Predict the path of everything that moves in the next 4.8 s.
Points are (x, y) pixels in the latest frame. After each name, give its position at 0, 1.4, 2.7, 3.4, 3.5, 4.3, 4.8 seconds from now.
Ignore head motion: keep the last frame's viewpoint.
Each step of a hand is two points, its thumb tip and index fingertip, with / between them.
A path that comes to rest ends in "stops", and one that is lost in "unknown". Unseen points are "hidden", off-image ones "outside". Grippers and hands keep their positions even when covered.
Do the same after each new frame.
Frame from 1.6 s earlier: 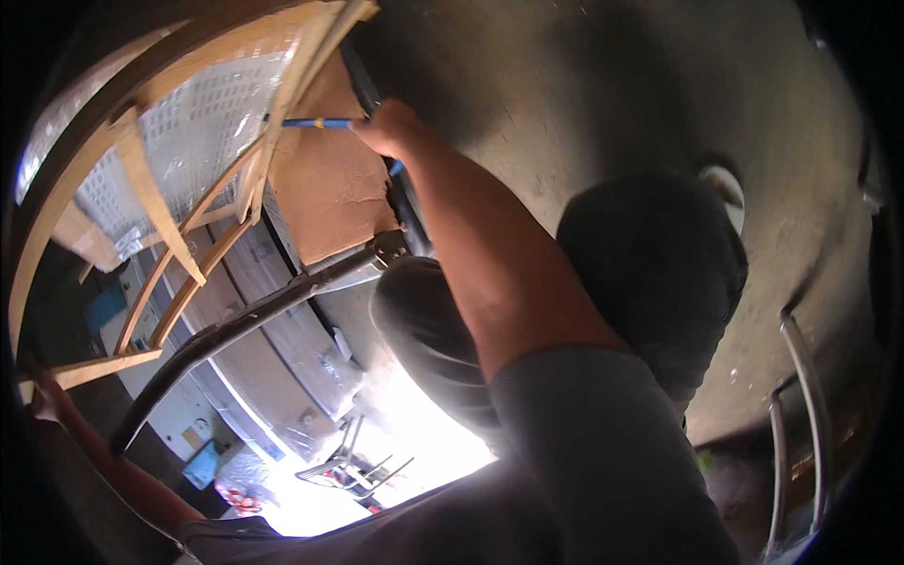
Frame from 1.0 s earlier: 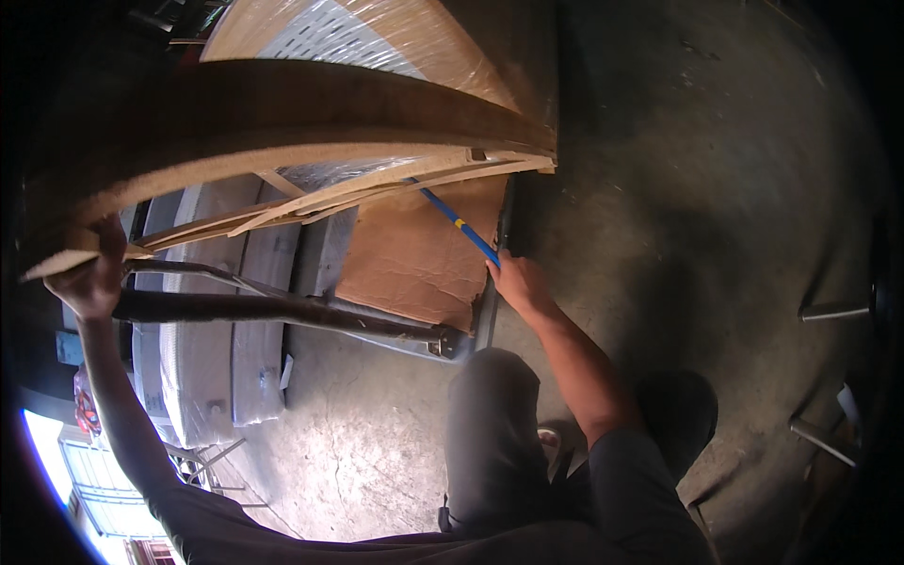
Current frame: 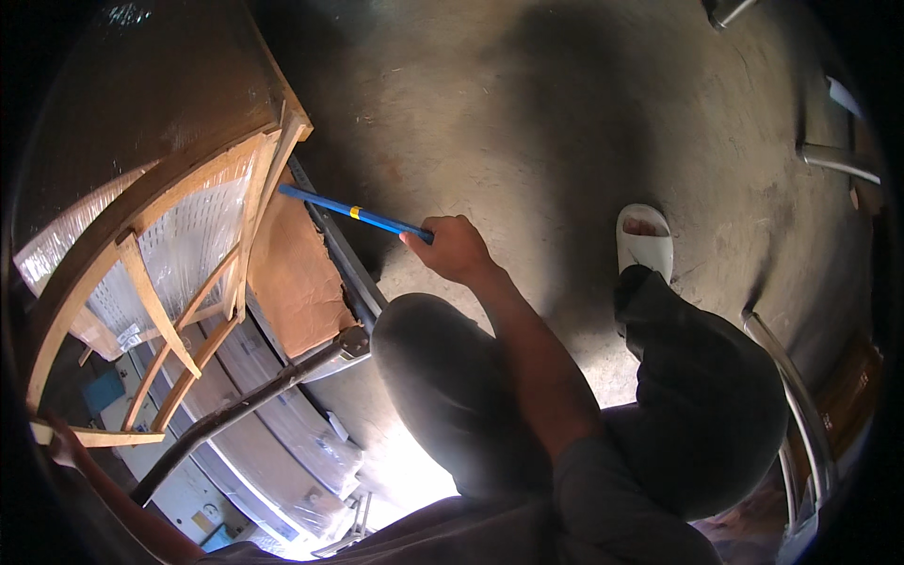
blue crowbar: (363, 216) (402, 180) (423, 123) stops
wooden crate frame: (177, 311) (166, 314) (106, 373) (142, 413) (152, 407) (121, 421) (92, 407)
left hand: (48, 408)/(53, 419) (45, 403)/(49, 407) (170, 488)/(150, 472) (169, 473)/(167, 467) (181, 457)/(200, 459) (152, 454)/(153, 460) (142, 478)/(143, 487)
right hand: (405, 238)/(426, 244) (439, 203)/(451, 229) (398, 66)/(428, 50) (144, 491)/(129, 455) (153, 485)/(143, 454) (103, 443)/(83, 417) (51, 408)/(43, 361)

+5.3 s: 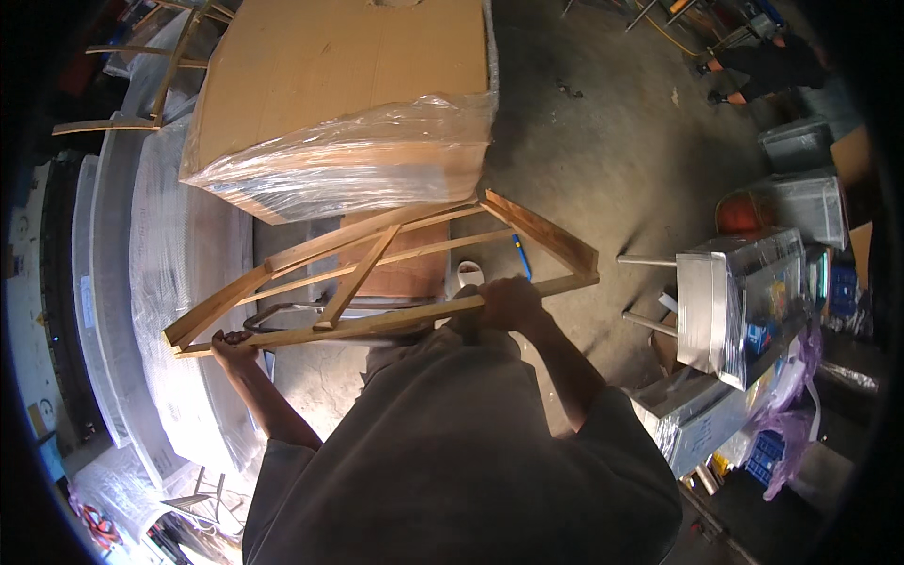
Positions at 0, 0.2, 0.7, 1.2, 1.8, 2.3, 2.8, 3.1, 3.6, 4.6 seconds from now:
wooden crate frame: (362, 273) (356, 272) (405, 264) (445, 260) (458, 257) (461, 252) (468, 240) (485, 222) (519, 219) (511, 200)
left hand: (220, 331)/(226, 342) (230, 328)/(236, 340) (278, 350)/(285, 354) (312, 365)/(321, 374) (326, 374)/(339, 383) (324, 362)/(335, 370) (340, 355)/(354, 362) (367, 347)/(386, 351) (416, 351)/(436, 351) (412, 344)/(427, 343)
right hand: (482, 311)/(490, 300) (488, 296)/(502, 286) (540, 283)/(552, 276) (561, 273)/(569, 266) (570, 265)/(578, 255) (569, 251)/(574, 239) (573, 238)/(575, 226) (581, 222)/(582, 212) (589, 210)/(590, 202) (588, 198)/(581, 190)

